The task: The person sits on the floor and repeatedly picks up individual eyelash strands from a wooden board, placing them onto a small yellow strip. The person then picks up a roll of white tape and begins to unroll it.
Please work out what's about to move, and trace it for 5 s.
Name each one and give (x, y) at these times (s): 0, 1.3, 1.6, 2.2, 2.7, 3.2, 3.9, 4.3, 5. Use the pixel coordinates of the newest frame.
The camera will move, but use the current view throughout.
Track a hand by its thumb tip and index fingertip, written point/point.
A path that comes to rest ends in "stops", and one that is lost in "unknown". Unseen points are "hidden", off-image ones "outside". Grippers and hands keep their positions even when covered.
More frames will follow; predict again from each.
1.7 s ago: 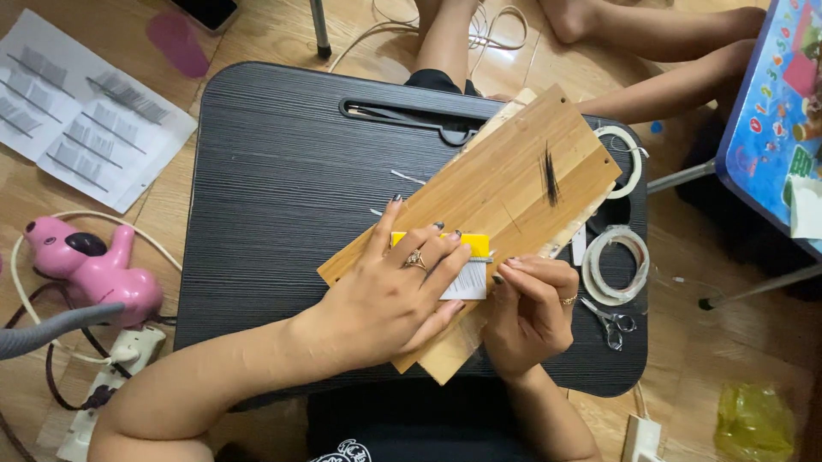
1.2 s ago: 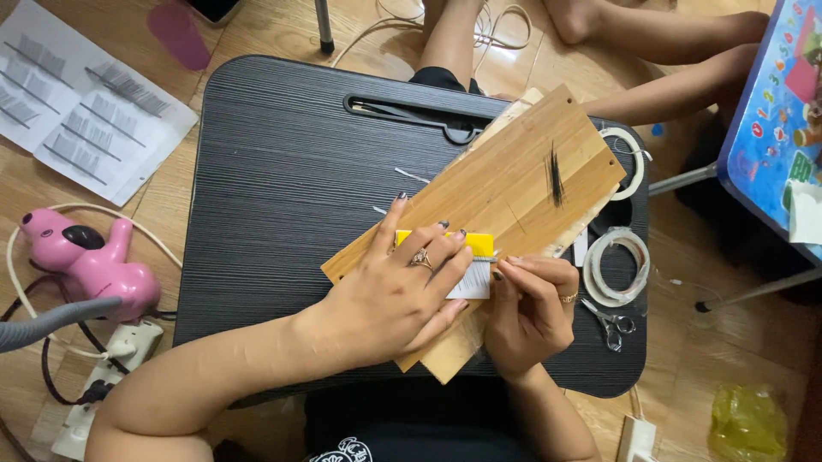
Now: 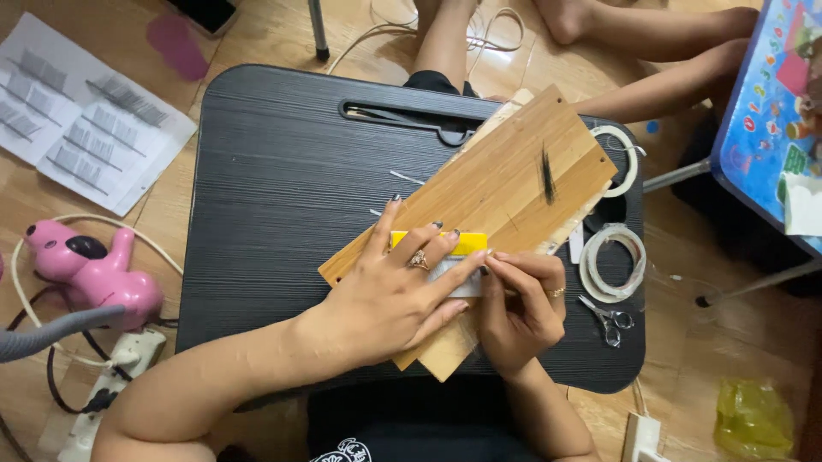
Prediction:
right hand: (493, 264)/(491, 260) (554, 251)/(539, 248) (549, 249)/(546, 230) (552, 247)/(559, 228) (520, 281)/(539, 237) (540, 266)/(555, 214) (527, 269)/(538, 212) (535, 267)/(554, 224) (533, 272)/(558, 229)

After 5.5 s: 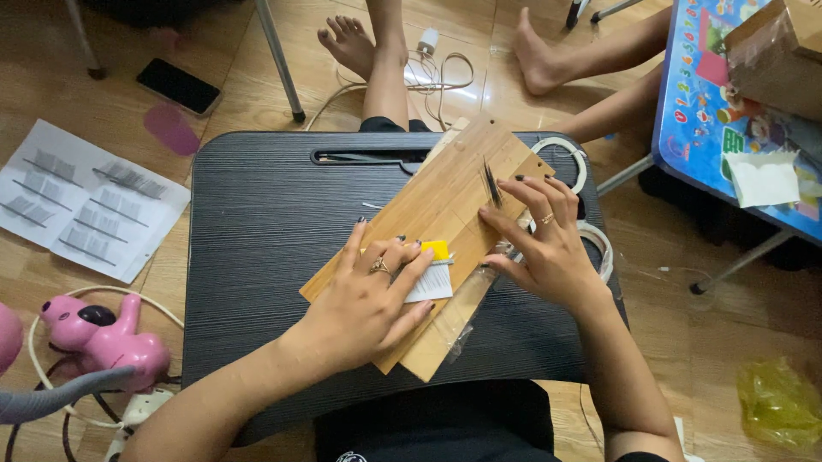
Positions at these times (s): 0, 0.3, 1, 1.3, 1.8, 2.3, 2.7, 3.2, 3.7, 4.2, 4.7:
right hand: (482, 260)/(486, 212) (497, 255)/(504, 228) (510, 234)/(508, 230) (515, 229)/(513, 232) (532, 214)/(527, 217) (483, 132)/(485, 131) (494, 134)/(490, 133) (492, 136)/(489, 134) (506, 140)/(507, 143) (473, 266)/(474, 264) (458, 275)/(458, 271)

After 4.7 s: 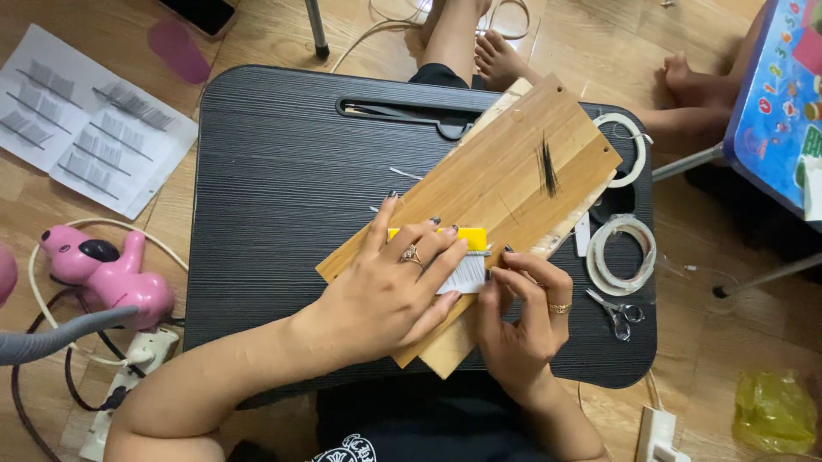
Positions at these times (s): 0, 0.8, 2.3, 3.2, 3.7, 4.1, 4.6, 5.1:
left hand: (458, 298)/(466, 243) (455, 298)/(465, 245) (460, 299)/(481, 233) (460, 299)/(479, 238) (460, 301)/(479, 238) (460, 303)/(477, 242) stops
right hand: (497, 275)/(498, 270) (490, 279)/(496, 276) (534, 251)/(539, 239) (545, 242)/(537, 241) (606, 136)/(615, 134) (553, 99)/(554, 96) (546, 101)/(546, 100) (601, 138)/(597, 141)

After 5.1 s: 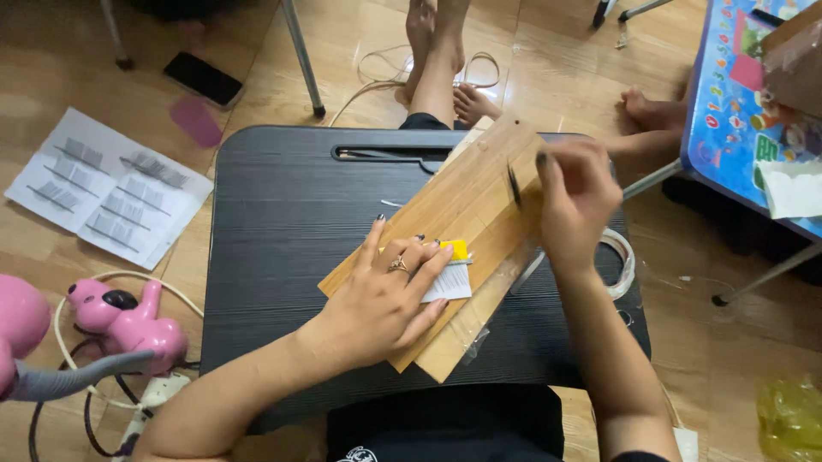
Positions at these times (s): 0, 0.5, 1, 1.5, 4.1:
thin white tape roll: (609, 262) (609, 262) (609, 262) (609, 262) (610, 283)
left hand: (446, 304)/(450, 251) (446, 300)/(448, 250) (445, 298)/(447, 248) (445, 299)/(445, 248) outside
right hand: (546, 153)/(543, 155) (495, 263)/(494, 265) (485, 268)/(484, 268) (475, 263)/(473, 264) (617, 296)/(615, 284)

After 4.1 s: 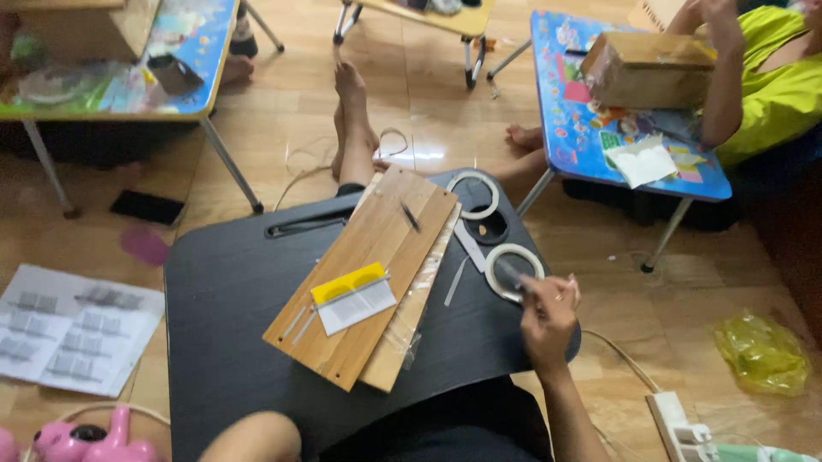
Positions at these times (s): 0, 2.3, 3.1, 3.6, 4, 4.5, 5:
thin white tape roll: (518, 280) hidden hidden hidden (353, 239) (399, 231) (418, 210)

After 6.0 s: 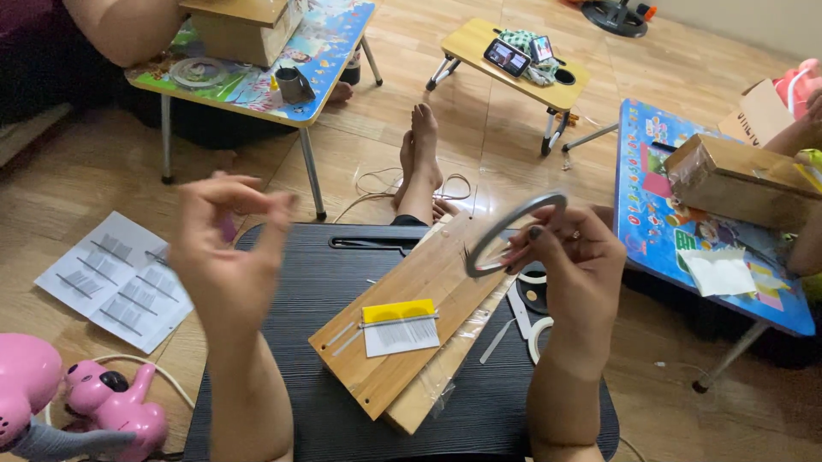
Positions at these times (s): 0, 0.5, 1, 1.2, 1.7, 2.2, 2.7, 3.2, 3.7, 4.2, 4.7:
thin white tape roll: (515, 235) (457, 241) (455, 264) (458, 264) (462, 268) (455, 264) (435, 246) (429, 264) (432, 253) stops
left hand: (289, 196)/(264, 196) (347, 229)/(339, 183) (432, 260)/(437, 243) (438, 274)/(439, 254) (433, 271)/(433, 276) (404, 227)/(412, 206) (474, 304)/(462, 250) (483, 314)/(485, 244) (477, 302)/(489, 252) (455, 295)/(469, 280) (431, 300)/(457, 282)
right hand: (531, 229)/(535, 218) (480, 246)/(486, 243) (469, 284)/(485, 265) (479, 267)/(485, 258) (484, 265)/(492, 242) (475, 274)/(487, 258) (468, 260)/(474, 249) (482, 263)/(470, 260) (486, 266)/(469, 257) (472, 270)/(482, 249) (487, 263)/(474, 256)

